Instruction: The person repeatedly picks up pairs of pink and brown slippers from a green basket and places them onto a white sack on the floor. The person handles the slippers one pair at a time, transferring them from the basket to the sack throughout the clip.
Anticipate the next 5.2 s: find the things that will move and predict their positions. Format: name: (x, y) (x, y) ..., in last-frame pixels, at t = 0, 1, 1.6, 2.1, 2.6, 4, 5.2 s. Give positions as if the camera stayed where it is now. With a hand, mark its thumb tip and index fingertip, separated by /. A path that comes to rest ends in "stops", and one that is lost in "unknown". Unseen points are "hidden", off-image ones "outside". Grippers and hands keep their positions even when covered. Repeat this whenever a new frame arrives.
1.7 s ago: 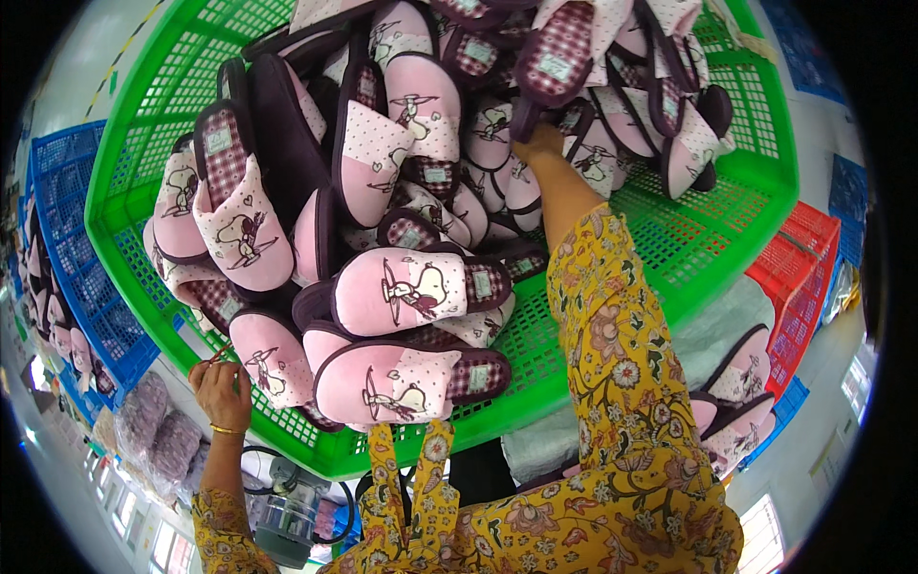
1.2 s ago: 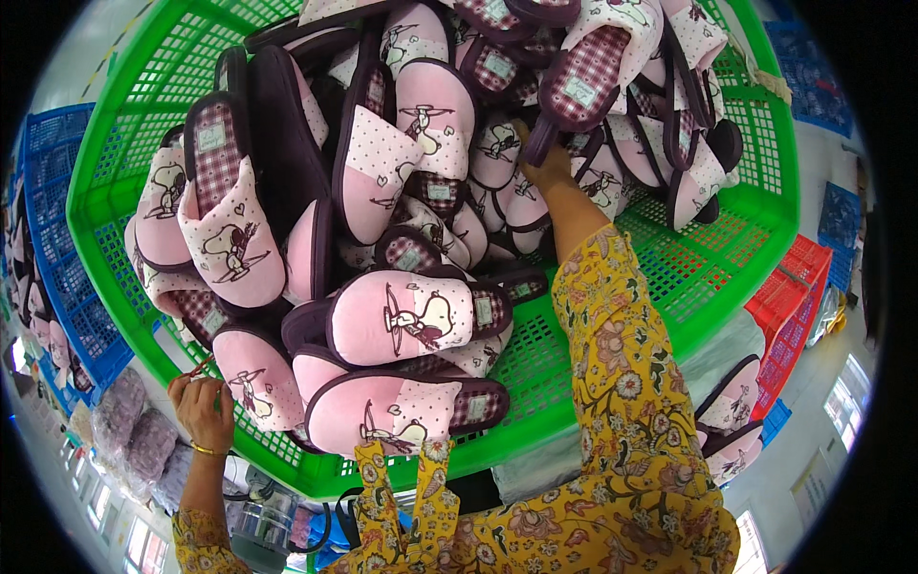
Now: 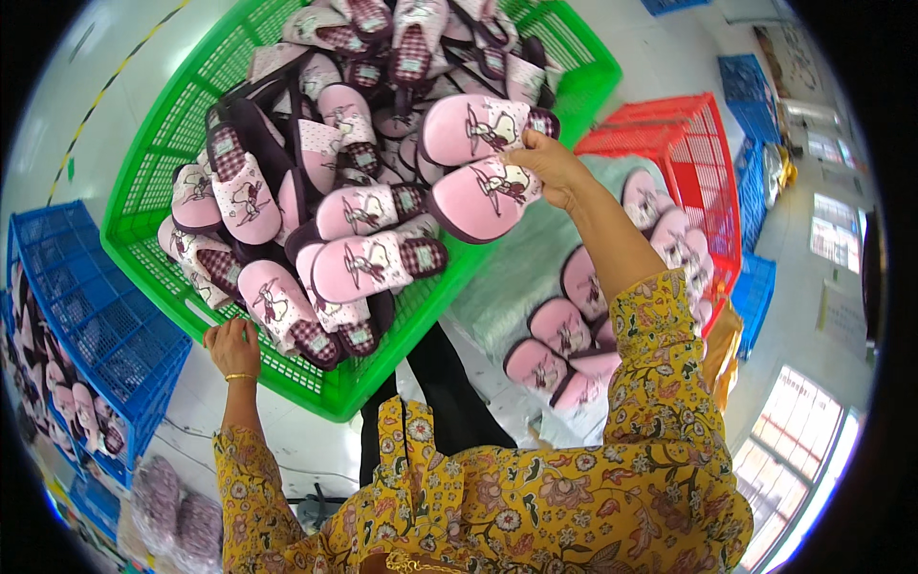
pair of pink and brown slippers: (485, 165) (575, 362) (587, 360) hidden hidden hidden hidden
pink and brown slipper: (316, 148) (316, 148) (316, 148) (316, 148) (316, 149) (406, 148) (277, 138)
left hand: (247, 322)/(243, 324) (263, 346)/(259, 346) (267, 332)/(262, 334) (268, 323)/(260, 331) (262, 331)/(257, 339) stops
right hand: (503, 156)/(498, 141) (623, 367)/(622, 358) (653, 372)/(648, 368) (426, 185)/(427, 180) (346, 141)/(347, 125) (436, 152)/(435, 162) (292, 138)/(298, 128)

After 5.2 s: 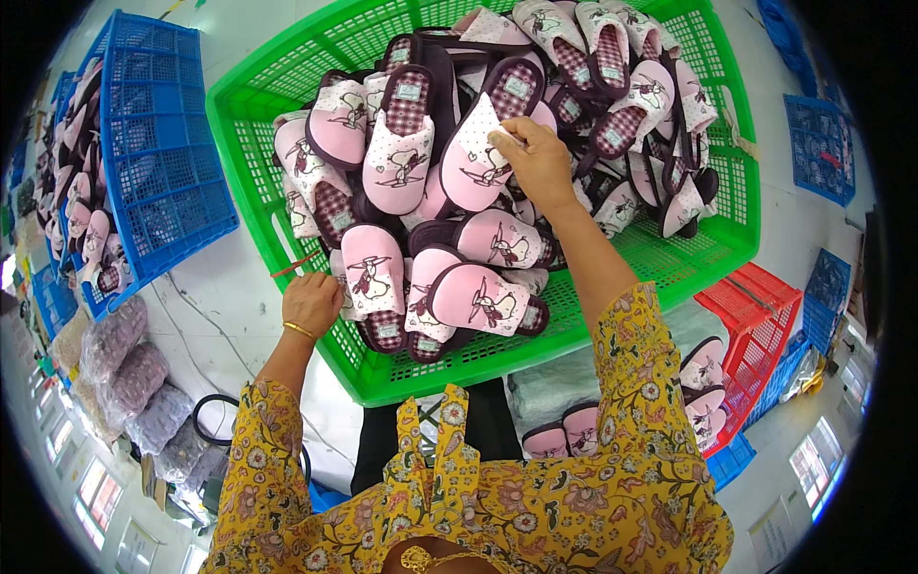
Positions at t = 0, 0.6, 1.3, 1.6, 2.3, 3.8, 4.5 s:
pink and brown slipper: (488, 136) (484, 128) (437, 183) (313, 208) (254, 212) (338, 307) (566, 241)
left hand: (340, 287)/(331, 292) (345, 289)/(336, 291) (348, 287)/(340, 289) (352, 287)/(344, 290) (351, 290)/(350, 265) (309, 295)/(308, 282) (346, 301)/(343, 295)
right hand: (494, 139)/(503, 131) (515, 121)/(516, 125) (489, 198)/(490, 194) (375, 213)/(376, 215) (296, 214)/(299, 218) (380, 327)/(379, 332) (598, 255)/(590, 251)

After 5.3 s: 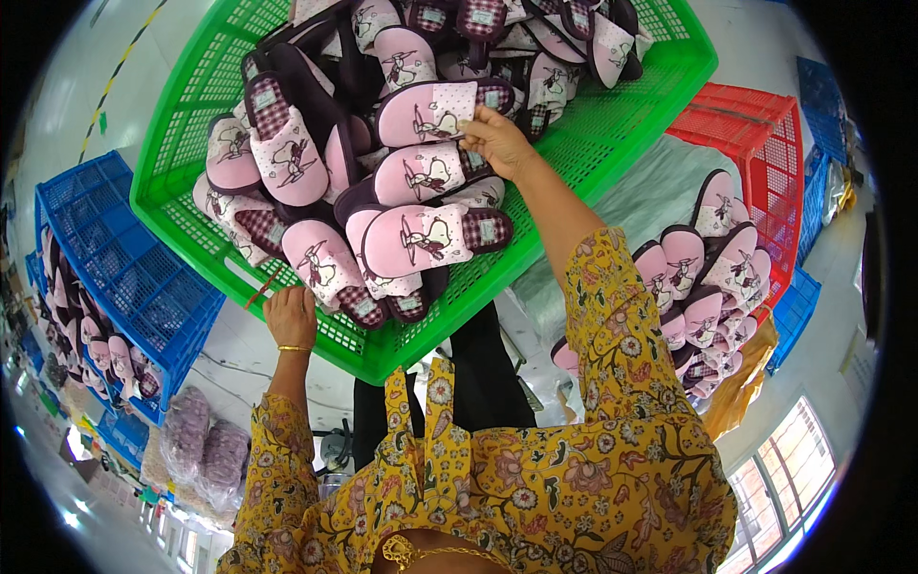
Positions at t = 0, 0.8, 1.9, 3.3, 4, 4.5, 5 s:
pink and brown slipper: (445, 112) (429, 123) (392, 95) (377, 98) stops
pink and brown slipper: hidden hidden (496, 113) (444, 83) (470, 62) (474, 69) (439, 81)
left hand: (308, 290)/(303, 290) (305, 214)/(297, 199) (375, 136)/(364, 90) (369, 128)/(364, 104) stops
right hand: (460, 123)/(459, 118) (436, 126)/(441, 132) (511, 106)/(514, 91) (449, 93)/(460, 79) (503, 39)/(492, 36) (443, 115)/(434, 111) (420, 103)/(439, 73)

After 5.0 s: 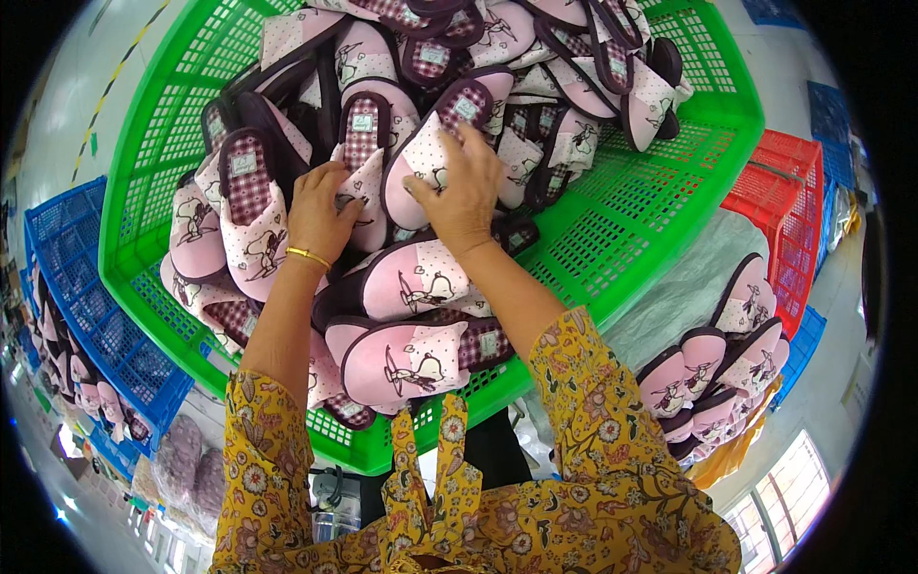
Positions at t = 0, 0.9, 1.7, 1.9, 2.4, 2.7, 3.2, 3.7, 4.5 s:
pink and brown slipper: (363, 168) (357, 172) (356, 171) (355, 171) (355, 173) (357, 173) (342, 156) (345, 316) (634, 544)
pink and brown slipper: (438, 151) (421, 134) stops
pink and brown slipper: (568, 152) (568, 152) (568, 152) (568, 152) (562, 147) (540, 135) (478, 165) (464, 373) (666, 544)
left hand: (353, 205)/(346, 176) (348, 200)/(338, 178) (346, 199)/(335, 176) (346, 199)/(333, 176) (345, 200)/(336, 178) (349, 196)/(337, 176) (339, 177)/(328, 153) (362, 393)/(365, 386) (617, 542)/(648, 540)
right hand: (414, 179)/(438, 140) (486, 134)/(499, 131) (506, 129)/(525, 116) (529, 135)/(548, 136) (570, 147)/(568, 154) (549, 147)/(551, 153) (513, 207)/(500, 187) (425, 397)/(419, 379) (621, 534)/(634, 521)

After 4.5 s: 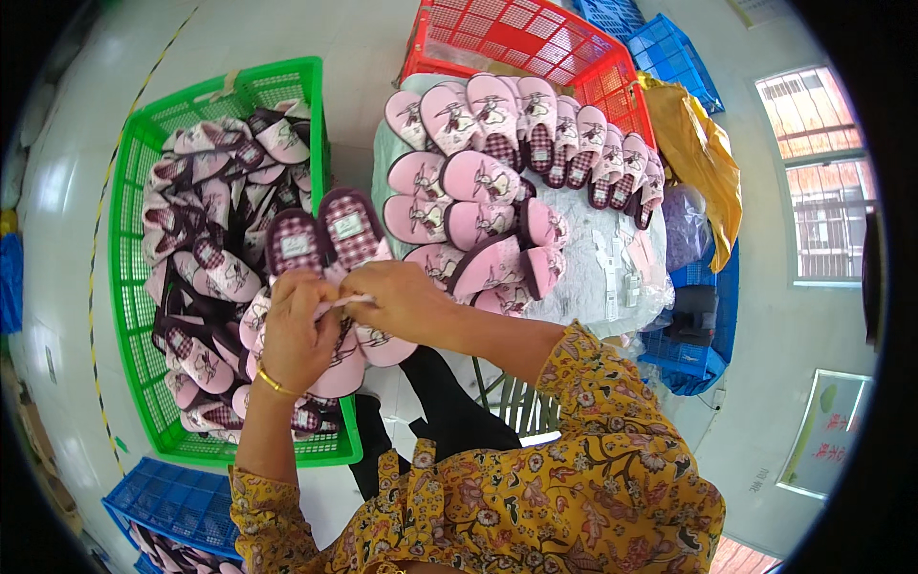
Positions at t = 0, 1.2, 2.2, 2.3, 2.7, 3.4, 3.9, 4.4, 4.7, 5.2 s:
pink and brown slipper: (252, 231) (252, 231) (252, 231) (252, 231) (272, 220) (260, 228) (254, 233) (225, 199) (172, 171) (152, 258)
left hand: (334, 313)/(331, 288) (284, 390)/(275, 387) (224, 461)/(212, 476) (225, 467)/(213, 483) (224, 469)/(214, 484) (225, 465)/(215, 481) (228, 465)/(219, 483) (228, 461)/(217, 477) stops
right hand: (354, 309)/(352, 294) (573, 166)/(574, 171) (284, 225)/(286, 221) (283, 226)/(285, 221) (272, 242)/(273, 225) (274, 221)/(283, 221) (269, 239)/(278, 230) (252, 188)/(255, 191) (190, 165)/(195, 165) (167, 242)/(171, 244)

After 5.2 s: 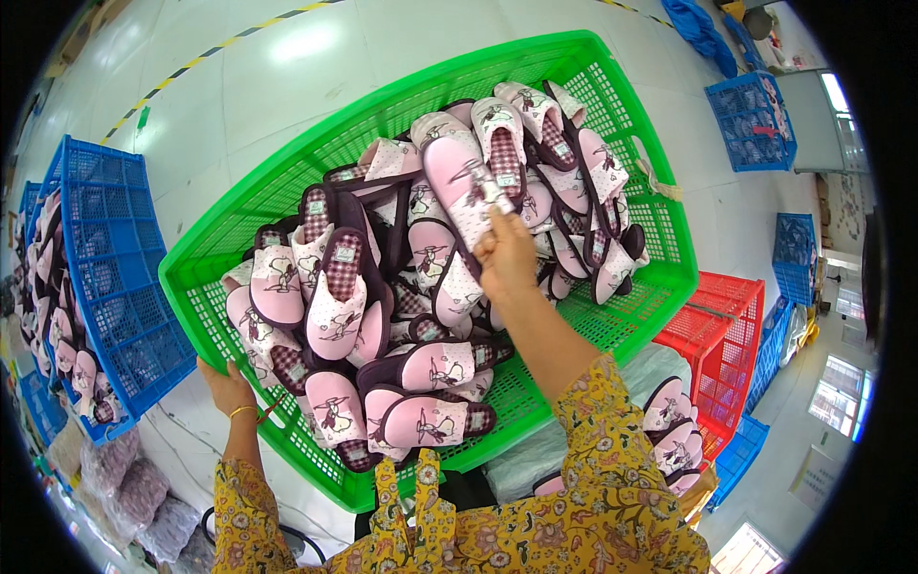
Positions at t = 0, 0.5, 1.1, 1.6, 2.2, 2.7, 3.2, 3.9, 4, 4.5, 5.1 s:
pink and brown slipper: (468, 194) (421, 181) (427, 200) stops
pink and brown slipper: hidden hidden hidden (570, 243) (474, 299) (459, 324) stops
pink and brown slipper: hidden hidden hidden hidden (567, 262) (554, 259) (557, 317) (411, 373) (397, 364) (392, 324) (394, 324)
right hand: (494, 206)/(494, 214) (423, 193)/(424, 193) (552, 227)/(564, 219) (555, 231)/(574, 216) (471, 322)/(487, 278) (555, 237)/(560, 229) (556, 307)/(566, 307) (446, 394)/(449, 380) (426, 380)/(434, 365) (396, 302)/(416, 291) (403, 318)/(411, 288)

